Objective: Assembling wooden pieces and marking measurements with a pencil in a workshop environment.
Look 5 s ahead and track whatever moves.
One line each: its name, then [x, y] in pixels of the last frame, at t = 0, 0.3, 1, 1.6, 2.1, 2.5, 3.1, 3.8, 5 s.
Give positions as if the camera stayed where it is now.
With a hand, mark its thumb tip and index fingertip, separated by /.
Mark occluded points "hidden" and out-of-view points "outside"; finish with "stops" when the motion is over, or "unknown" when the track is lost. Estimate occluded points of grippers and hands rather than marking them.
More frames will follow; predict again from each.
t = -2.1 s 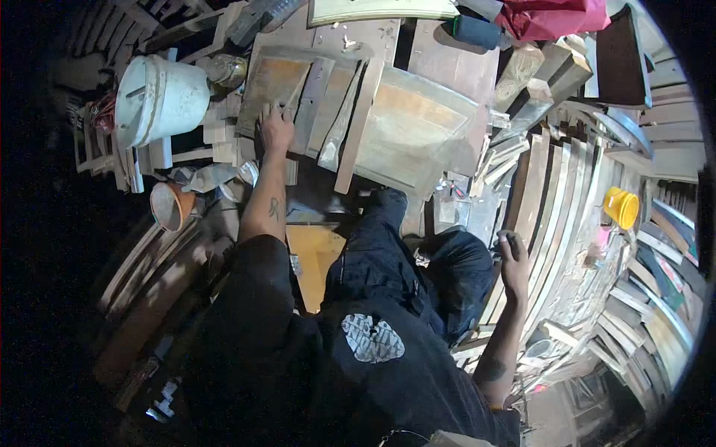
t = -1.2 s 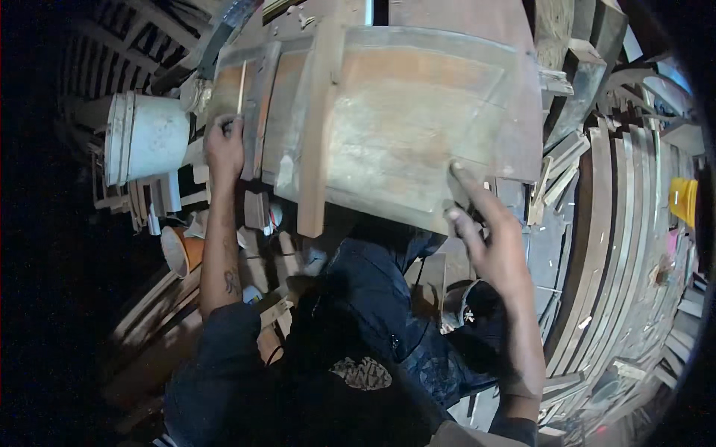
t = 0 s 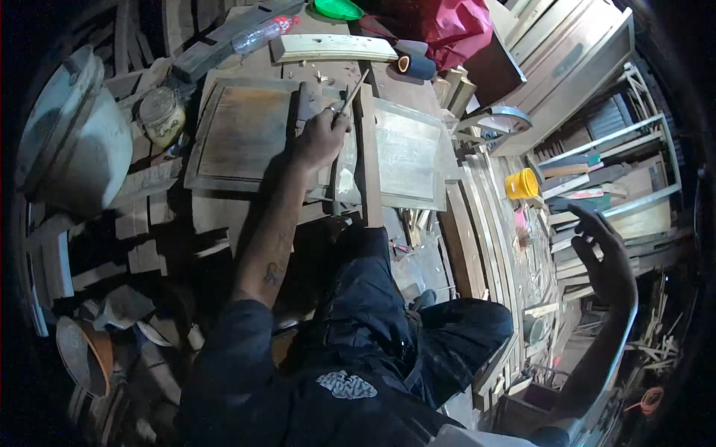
thin wooden dowel: [350, 97] [357, 101] [351, 106] [364, 107] [366, 102] [363, 126] [413, 157] [399, 176] [400, 185]
long flat wooden sanding block: [369, 154] [369, 154] [369, 154] [369, 154] [428, 158] [488, 167] [488, 218] [432, 199] [401, 226]
left hand: [344, 114]/[344, 121] [349, 115]/[355, 121] [337, 122]/[342, 118] [349, 125]/[348, 123] [360, 119]/[353, 114] [347, 133]/[335, 140] [400, 164]/[381, 161] [391, 180]/[385, 169] [359, 207]/[352, 204]
right hand: [576, 243]/[573, 205] [603, 282]/[604, 250] [500, 249]/[486, 219] [382, 218]/[362, 191] [450, 194]/[452, 166] [501, 197]/[499, 196] [486, 237]/[493, 219] [443, 239]/[446, 213] [432, 264]/[419, 237]

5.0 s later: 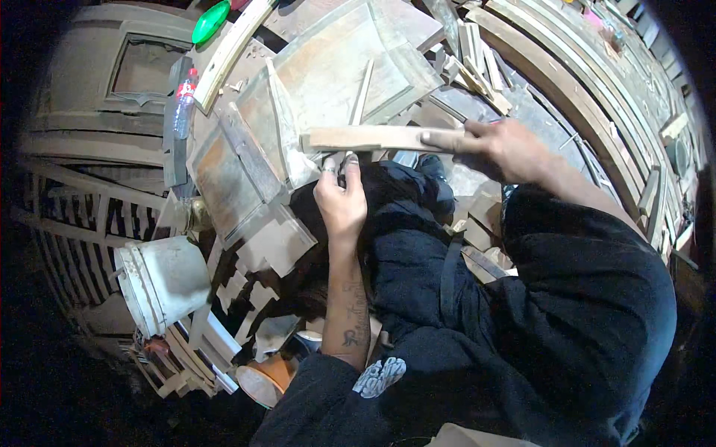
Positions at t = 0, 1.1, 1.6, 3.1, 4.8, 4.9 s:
thin wooden dowel: [358, 110] [361, 134] [378, 121] [389, 154] [498, 175] [504, 156]
long flat wooden sanding block: [414, 139] [434, 104] [477, 39] hidden [553, 173] [529, 204]
left hand: [349, 159]/[347, 157] [368, 160]/[367, 159] [390, 157]/[398, 153] [394, 195]/[413, 191] [483, 183]/[495, 197] [474, 179]/[485, 194]
right hand: [484, 157]/[439, 138] [486, 142]/[451, 113] [520, 82]/[522, 56] unknown

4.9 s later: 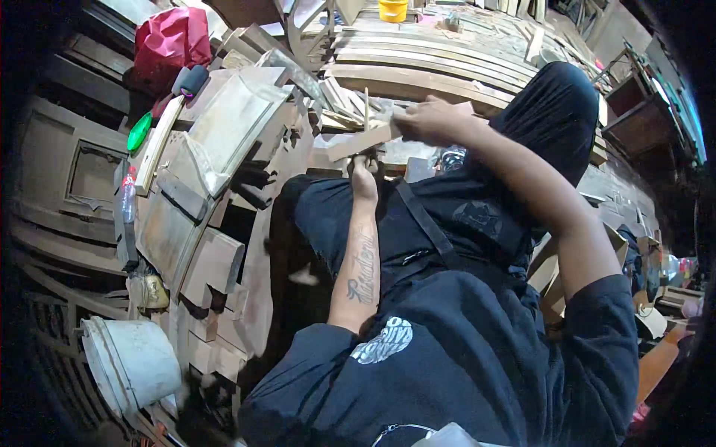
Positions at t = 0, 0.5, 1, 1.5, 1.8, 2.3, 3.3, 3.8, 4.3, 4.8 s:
thin wooden dowel: [367, 121] [376, 128] [383, 117] [403, 103] [410, 100] [411, 101] [407, 113] [365, 117] [375, 118] [376, 121]
long flat wooden sanding block: [397, 129] [403, 94] [396, 73] [418, 55] [407, 55] [402, 58] [402, 71] [392, 105] [388, 102] [392, 115]
left hand: [358, 152]/[372, 157] [367, 149]/[383, 155] [371, 145]/[386, 144] [388, 121]/[397, 121] [499, 433]/[523, 391] [490, 430]/[507, 411] [409, 133]/[412, 131] [364, 134]/[376, 146] [365, 138]/[381, 144] [368, 139]/[381, 149]
right hand: [409, 129]/[407, 119] [413, 106]/[412, 95] [401, 93]/[408, 80] [407, 69]/[412, 62] [412, 69]/[415, 65] [407, 72]/[408, 64] [403, 89]/[407, 71] [393, 114]/[399, 97] [395, 115]/[400, 101] [403, 121]/[394, 106]

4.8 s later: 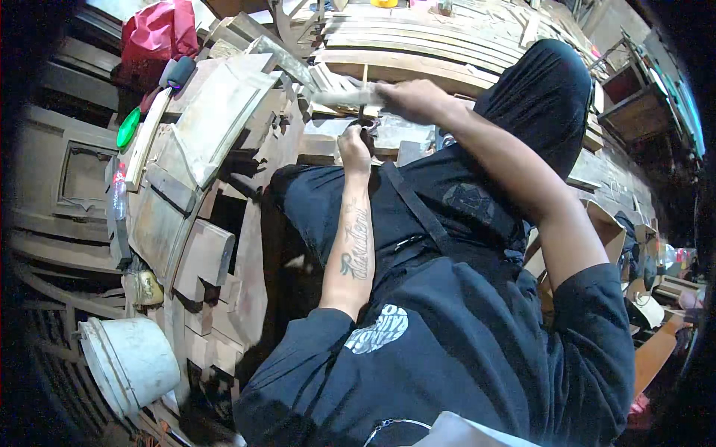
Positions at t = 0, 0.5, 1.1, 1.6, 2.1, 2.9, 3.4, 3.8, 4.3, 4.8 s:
thin wooden dowel: [362, 105] [362, 101] [361, 95] [363, 99] [359, 98] [351, 105] [348, 105] [313, 82] [286, 96] [251, 105]
long flat wooden sanding block: [378, 98] [383, 75] [381, 108] [390, 60] [378, 82] [377, 86] [383, 66] [427, 60] [397, 106] [401, 112]
left hand: [354, 124]/[368, 134] [351, 122]/[365, 135] [351, 125]/[366, 129] [352, 124]/[366, 136] [348, 120]/[364, 125] [343, 125]/[354, 129] [342, 122]/[357, 128] [334, 98]/[343, 85] [332, 97]/[317, 82] [267, 109]/[253, 89]
right hand: [390, 105]/[381, 89] [391, 88]/[387, 74] [386, 112]/[380, 101] [399, 75]/[392, 58] [386, 91]/[384, 78] [391, 99]/[381, 82] [397, 79]/[390, 64] [395, 34]/[399, 30] [372, 106]/[364, 89] [375, 109]/[372, 105]

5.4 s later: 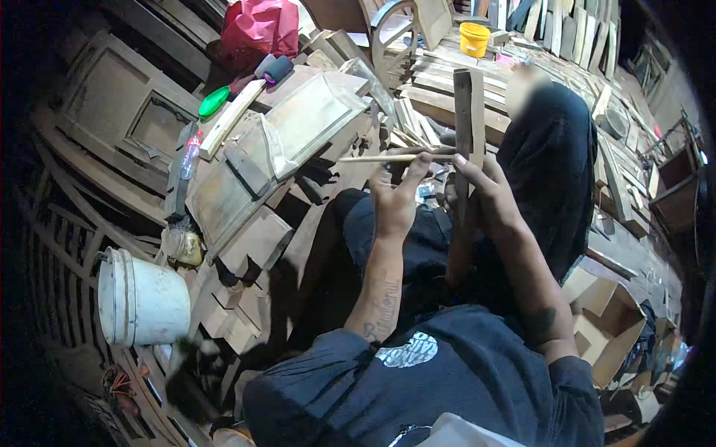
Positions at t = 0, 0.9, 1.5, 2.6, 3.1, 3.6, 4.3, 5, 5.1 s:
thin wooden dowel: [397, 158] [383, 139] [466, 146] [375, 117] [437, 132] [341, 92] [342, 115] [333, 122] [332, 123]
long flat wooden sanding block: [469, 168] [462, 168] [445, 167] [425, 180] [463, 132] [587, 22] [409, 43] [363, 108] [361, 105]
left hand: [424, 158]/[422, 151] [352, 159]/[354, 145] [420, 181]/[426, 179] [386, 184]/[393, 199] [423, 189]/[436, 182] [334, 118]/[333, 115] [327, 134]/[320, 134] [331, 141]/[323, 143] [332, 140]/[324, 144]
right hand: [455, 158]/[445, 151] [474, 138]/[455, 144] [441, 152]/[430, 139] [445, 201]/[414, 149] [490, 131]/[466, 99] [462, 4]/outside [418, 49]/[403, 31] [371, 120]/[347, 99] [372, 119]/[348, 98]

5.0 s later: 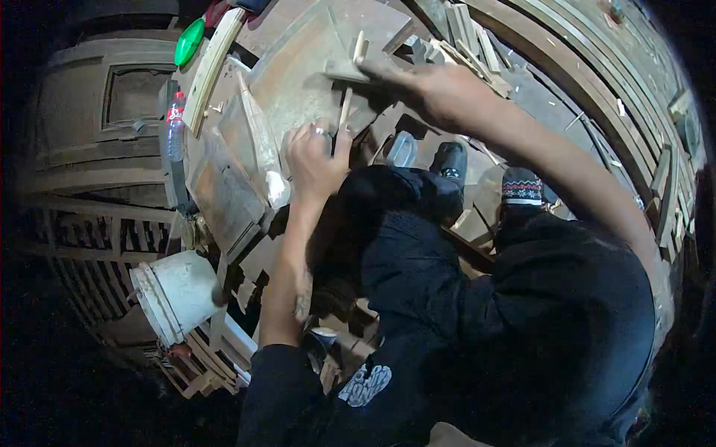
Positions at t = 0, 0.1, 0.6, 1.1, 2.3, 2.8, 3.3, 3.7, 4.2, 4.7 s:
thin wooden dowel: [348, 95] [345, 98] [355, 86] [356, 94] [321, 61] [399, 86] [391, 56] [336, 195] [565, 319] [592, 344]
long flat wooden sanding block: [397, 80] [393, 72] [394, 110] [414, 59] [496, 118] [522, 139] [496, 142] [435, 255] [511, 358] [460, 301]
left hand: [344, 131]/[333, 133] [346, 130]/[335, 135] [347, 131]/[336, 136] [344, 133]/[336, 137] [313, 109]/[318, 108] [421, 142]/[434, 124] [460, 142]/[475, 132] [391, 247]/[435, 232] [486, 355]/[519, 347] [443, 274]/[475, 286]
right hand: [410, 100]/[367, 66] [411, 95]/[370, 60] [416, 113]/[364, 93] [422, 92]/[379, 52] [493, 133]/[500, 84] [478, 142]/[476, 102] [623, 128]/[608, 87] unknown

